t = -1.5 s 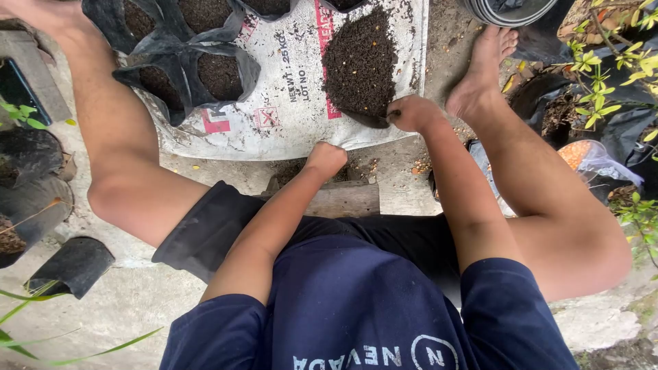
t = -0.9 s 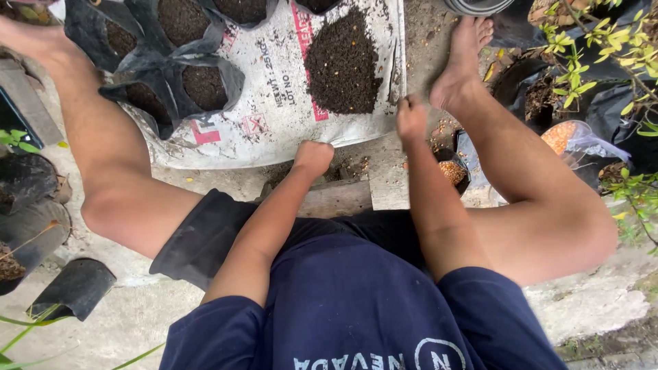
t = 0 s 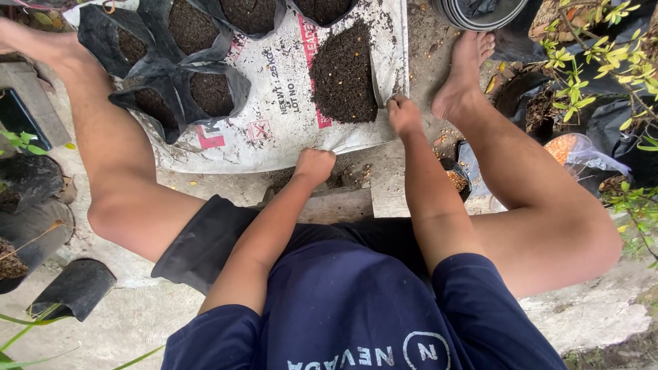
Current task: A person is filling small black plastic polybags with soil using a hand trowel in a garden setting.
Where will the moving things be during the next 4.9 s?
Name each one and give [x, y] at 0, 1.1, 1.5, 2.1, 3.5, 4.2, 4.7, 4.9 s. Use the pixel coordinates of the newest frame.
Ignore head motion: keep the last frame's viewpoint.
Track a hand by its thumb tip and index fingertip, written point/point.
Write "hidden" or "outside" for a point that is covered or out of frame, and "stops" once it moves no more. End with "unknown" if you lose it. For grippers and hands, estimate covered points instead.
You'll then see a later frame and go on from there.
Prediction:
metal hand trowel: [389, 90] [382, 68] [372, 86] [360, 80] [352, 81] [343, 82] [331, 84] [330, 88]
left hand: [323, 163]/[324, 162] [325, 162]/[326, 163] [326, 160]/[326, 160] [323, 156]/[324, 156] [324, 150]/[325, 147] [327, 146]/[329, 143] [316, 143]/[316, 143] [313, 141]/[314, 139]
right hand: [393, 106]/[388, 113] [386, 84]/[391, 83] [389, 94]/[394, 94] [443, 41]/[465, 60] [354, 105]/[356, 94] [345, 104]/[350, 88] [332, 112]/[337, 95] [331, 118]/[335, 102]

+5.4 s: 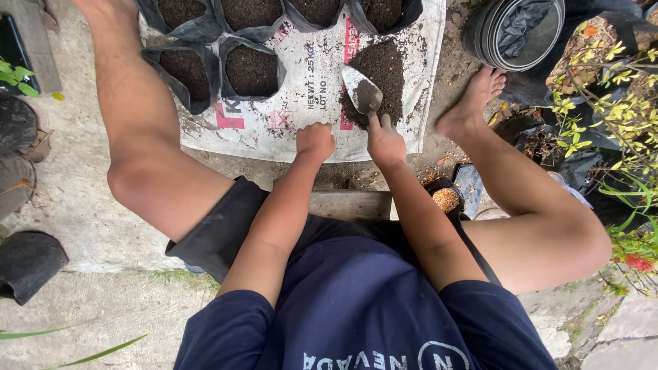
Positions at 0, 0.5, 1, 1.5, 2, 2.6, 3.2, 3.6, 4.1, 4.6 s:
metal hand trowel: [367, 100] [370, 115] [380, 121] [389, 126] [403, 115] [401, 96] [396, 89] [394, 89] [381, 86] [381, 103]
right hand: [369, 132]/[372, 118] [376, 146]/[377, 134] [398, 144]/[394, 138] [408, 151]/[400, 143] [403, 133]/[401, 135] [403, 117]/[400, 115] [399, 113]/[398, 108] [395, 113]/[396, 109] [383, 105]/[389, 98] [383, 130]/[384, 124]

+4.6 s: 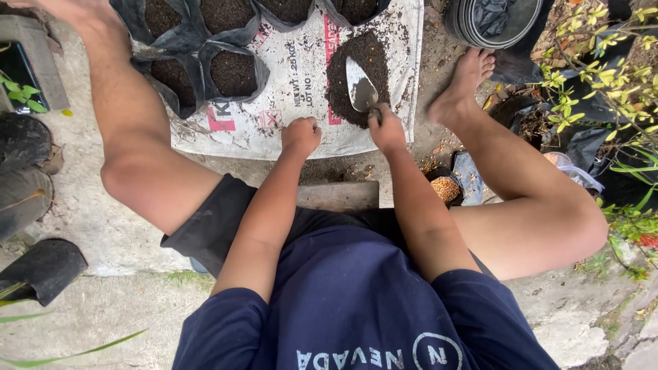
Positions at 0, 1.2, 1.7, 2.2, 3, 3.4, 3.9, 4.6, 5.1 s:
metal hand trowel: [364, 95] [404, 89] stops
left hand: [319, 130]/[316, 133] [321, 38]/[374, 46] [292, 65]/[291, 43] [378, 120]/[396, 37] [359, 91]/[355, 43] [314, 100]/[332, 94] [354, 167]/[353, 127] [350, 131]/[351, 96] [377, 165]/[366, 110]
right hand: [369, 122]/[371, 116] [324, 121]/[346, 54] [410, 88]/[339, 65] [415, 31]/[332, 26] [347, 97]/[321, 102] [459, 107]/[390, 79] [349, 134]/[325, 121] [392, 149]/[355, 99] [366, 122]/[357, 107]

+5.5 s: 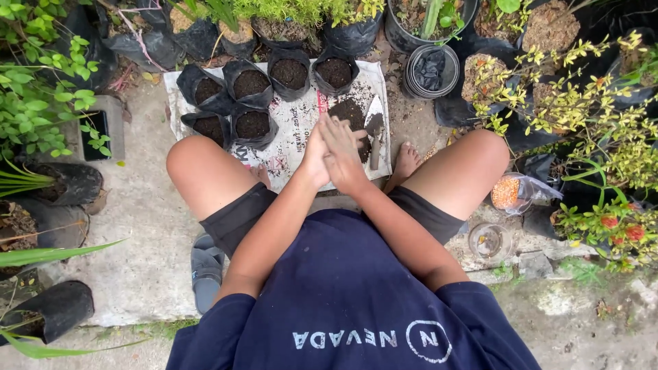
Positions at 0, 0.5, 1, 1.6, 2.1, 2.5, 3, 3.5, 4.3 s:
empty black plastic polybag: [430, 68] [430, 68] [430, 68] [430, 68] [430, 68] [430, 68] [418, 78] [421, 75] [348, 116]
left hand: [323, 117]/[339, 121] [320, 123]/[311, 103] [326, 122]/[331, 113] [326, 116]/[339, 122] [383, 36]/[395, 46] [413, 25]/[421, 34] [407, 11]/[414, 22] [413, 16]/[415, 24] [331, 118]/[328, 110]
right hand: [334, 139]/[334, 105] [376, 115]/[338, 105] [335, 139]/[347, 115] [372, 122]/[358, 106] [413, 79]/[417, 59] [448, 76]/[446, 68] [432, 68]/[436, 51] [446, 67]/[437, 62] [374, 121]/[377, 116]

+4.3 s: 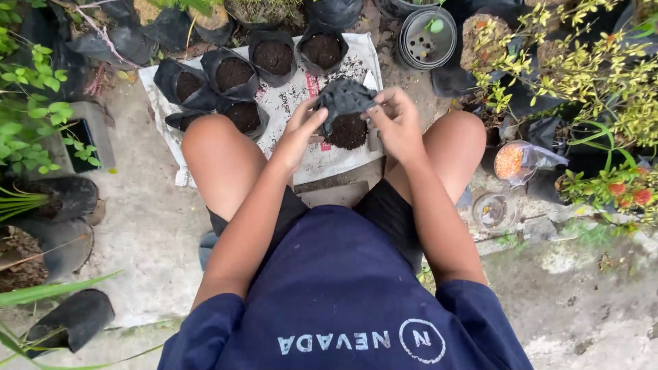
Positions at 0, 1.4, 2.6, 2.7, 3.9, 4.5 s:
empty black plastic polybag: [344, 103] [330, 109] [337, 111] [335, 111] [336, 120] [348, 112]
left hand: [326, 109]/[322, 98] [299, 114]/[291, 92] [323, 110]/[322, 102] [314, 103]/[316, 103] [313, 103]/[317, 104] [296, 88]/[302, 85]
right hand: [373, 107]/[375, 101] [345, 111]/[358, 94] [350, 114]/[351, 116] [355, 114]/[353, 121] [333, 137]/[355, 82] [389, 88]/[393, 90]

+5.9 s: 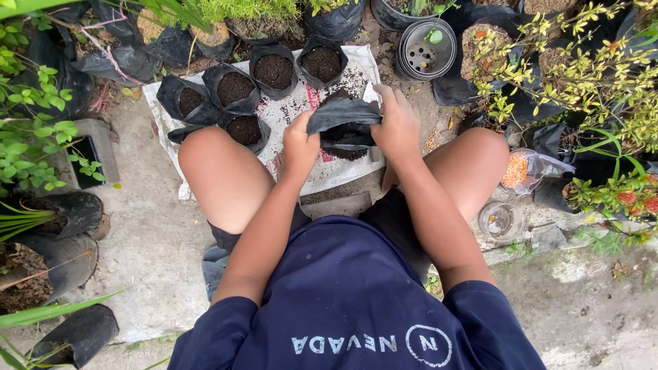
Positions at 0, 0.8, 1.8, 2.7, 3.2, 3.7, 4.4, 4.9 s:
empty black plastic polybag: [344, 123] [348, 131] [339, 141] [354, 139] [354, 142] [356, 133] [329, 120] [336, 118]
left hand: [315, 123]/[324, 116] [323, 137]/[328, 121] [309, 107]/[329, 119] [323, 120]/[337, 123] [322, 116]/[342, 121] [319, 118]/[334, 117] [294, 107]/[316, 107] [296, 110]/[317, 106]
right hand: [381, 124]/[377, 91] [388, 119]/[382, 111] [353, 132]/[360, 138] [341, 137]/[344, 129] [342, 143]/[342, 131] [349, 147]/[346, 132] [348, 133]/[353, 131] [382, 120]/[387, 128]

